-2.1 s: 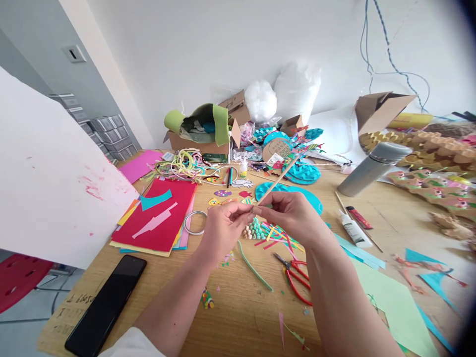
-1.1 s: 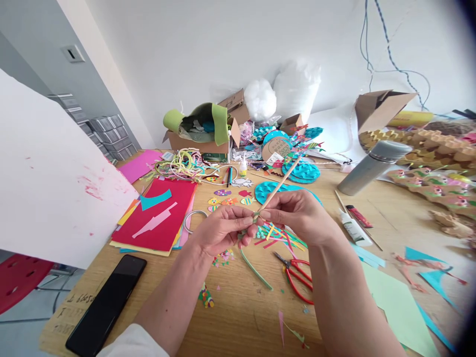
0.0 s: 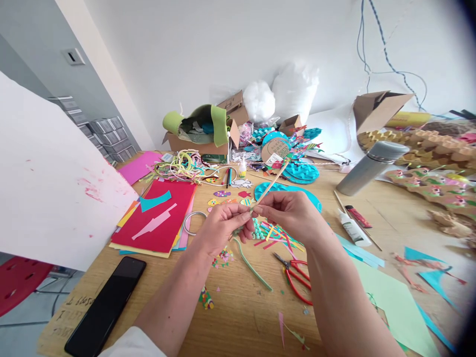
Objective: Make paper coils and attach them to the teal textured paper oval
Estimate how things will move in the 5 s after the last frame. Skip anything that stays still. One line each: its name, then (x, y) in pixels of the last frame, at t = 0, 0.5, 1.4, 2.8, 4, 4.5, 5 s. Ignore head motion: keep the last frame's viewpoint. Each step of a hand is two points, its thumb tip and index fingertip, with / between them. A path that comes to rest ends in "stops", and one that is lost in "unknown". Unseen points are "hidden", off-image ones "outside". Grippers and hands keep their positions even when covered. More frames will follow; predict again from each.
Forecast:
thin wooden stick: (269, 186) (271, 188) (254, 180) (250, 179) (250, 182) stops
green paper coil: (249, 213) (251, 221) (246, 204) (245, 203) (244, 204) (247, 210) (247, 210)
left hand: (258, 214)/(256, 224) (258, 218)/(261, 222) (250, 203)/(245, 206) (248, 202)/(245, 208) (247, 204)/(243, 211) (250, 205)/(245, 214) (251, 204)/(245, 214)
right hand: (251, 209)/(257, 216) (257, 214)/(261, 220) (251, 202)/(253, 207) (247, 199)/(250, 205) (248, 195)/(249, 201) (243, 201)/(248, 205) (242, 198)/(247, 208)

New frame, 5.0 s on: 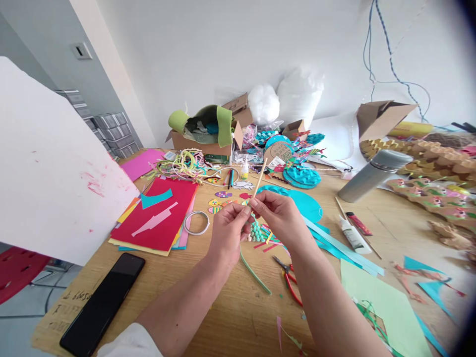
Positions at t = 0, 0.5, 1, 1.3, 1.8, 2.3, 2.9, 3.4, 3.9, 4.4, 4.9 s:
thin wooden stick: (258, 185) (263, 187) (260, 185) (262, 187) (259, 185) (263, 186) (276, 182) (282, 184) (310, 237) hidden hidden
green paper coil: (251, 211) (248, 220) (247, 218) (250, 218) (248, 217) (249, 222) (256, 206) (254, 210) (253, 209) (259, 216) (255, 203)
left hand: (255, 205)/(249, 216) (257, 205)/(252, 213) (257, 206)/(250, 213) (257, 207)/(249, 215) (255, 205)/(247, 216) (255, 204)/(255, 210) (262, 210)/(261, 208) (257, 214)/(261, 222) (257, 221)/(259, 204) (262, 228)/(254, 193) (252, 209)/(247, 196)
right hand: (247, 199)/(251, 210) (252, 198)/(256, 210) (249, 200)/(255, 212) (248, 202)/(255, 213) (248, 198)/(253, 212) (253, 194)/(258, 208) (263, 190)/(263, 201) (272, 187)/(276, 198) (305, 215)/(305, 219) (264, 222)/(254, 209) (264, 202)/(263, 202)

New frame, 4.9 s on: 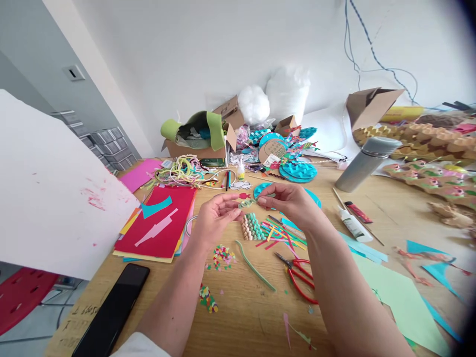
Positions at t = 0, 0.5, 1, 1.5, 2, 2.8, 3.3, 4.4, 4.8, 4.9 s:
green paper coil: (249, 202) (250, 205) (249, 205) (247, 205) (246, 204) (245, 209) (245, 210) stops
left hand: (245, 208)/(241, 196) (244, 212)/(244, 204) (245, 210)/(244, 203) (245, 211)/(241, 207) (241, 205)/(240, 202) (243, 213)/(242, 210) (240, 213)/(238, 210) (238, 214)/(235, 211) (238, 216)/(237, 214) (241, 215)/(239, 214)
right hand: (256, 201)/(257, 201) (252, 209)/(248, 203) (247, 209)/(248, 208) (247, 208)/(246, 208) (249, 205)/(248, 205) (249, 210)/(244, 211) (247, 210)/(248, 212) (250, 207)/(250, 209) (253, 208)/(254, 212) (254, 207)/(255, 210)

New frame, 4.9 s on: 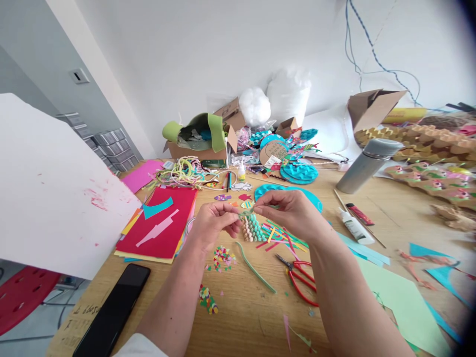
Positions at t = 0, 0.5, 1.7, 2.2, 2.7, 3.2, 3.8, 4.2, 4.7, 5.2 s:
green paper coil: (248, 213) (250, 214) (246, 212) (233, 214) (228, 207) (227, 207) (268, 199) (266, 222) (265, 226) (264, 226)
left hand: (241, 216)/(240, 215) (249, 217)/(246, 215) (256, 217)/(250, 216) (231, 197)/(227, 198) (233, 200)/(230, 196) (234, 201)/(229, 197) (230, 198)/(229, 190) (229, 200)/(229, 192) stops
right hand: (254, 208)/(255, 211) (257, 200)/(252, 190) (243, 211)/(248, 215) (235, 212)/(237, 212) (231, 213)/(235, 219) (230, 216)/(234, 224) (276, 207)/(276, 211) (274, 227)/(273, 228) (267, 231)/(272, 237) (268, 233)/(272, 238)

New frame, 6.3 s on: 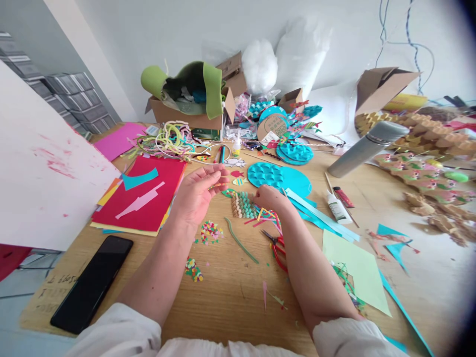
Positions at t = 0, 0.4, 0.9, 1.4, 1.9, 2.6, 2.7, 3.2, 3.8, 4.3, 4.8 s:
green paper coil: (254, 203) (254, 204) (253, 205) (254, 205) (254, 202) (245, 180) (238, 183) (240, 188) (238, 189) (241, 188) (232, 187)
left hand: (224, 173)/(224, 168) (224, 173)/(224, 169) (224, 174)/(224, 168) (224, 174)/(224, 168) (224, 173)/(225, 168) (250, 189)/(241, 176) (249, 188)/(242, 178) (248, 191)/(248, 191) (244, 192)/(244, 193) (246, 194)/(247, 196) (236, 181)/(234, 181)
right hand: (252, 198)/(257, 204) (252, 199)/(257, 206) (251, 199)/(257, 205) (257, 193)/(259, 200) (254, 197)/(256, 198) (244, 174)/(249, 184) (238, 177)/(245, 188) (238, 185)/(242, 187) (237, 185)/(241, 189) (237, 180)/(248, 193) (226, 195)/(236, 199)

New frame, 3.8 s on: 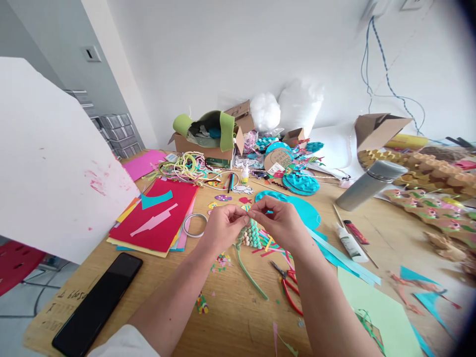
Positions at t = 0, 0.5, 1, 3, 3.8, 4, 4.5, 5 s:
thin wooden stick: hidden hidden hidden (302, 247) (308, 249) (309, 249) (338, 239) (419, 210)
green paper coil: (248, 215) (251, 214) (242, 213) hidden (263, 233) stops
long green paper strip: (248, 275) (248, 275) (248, 275) (252, 274) hidden hidden hidden (299, 205)
left hand: (253, 218)/(253, 219) (255, 220)/(256, 222) (246, 208)/(244, 207) (242, 202)/(240, 198) (245, 206)/(243, 200) (245, 205)/(243, 200) (260, 229)/(272, 222) (252, 220)/(256, 224)
right hand: (247, 211)/(251, 215) (248, 207)/(257, 219) (238, 219)/(246, 224) (235, 247)/(235, 246) (294, 227)/(298, 224) (295, 229)/(299, 225) (265, 234)/(269, 241) (349, 187)/(343, 196)

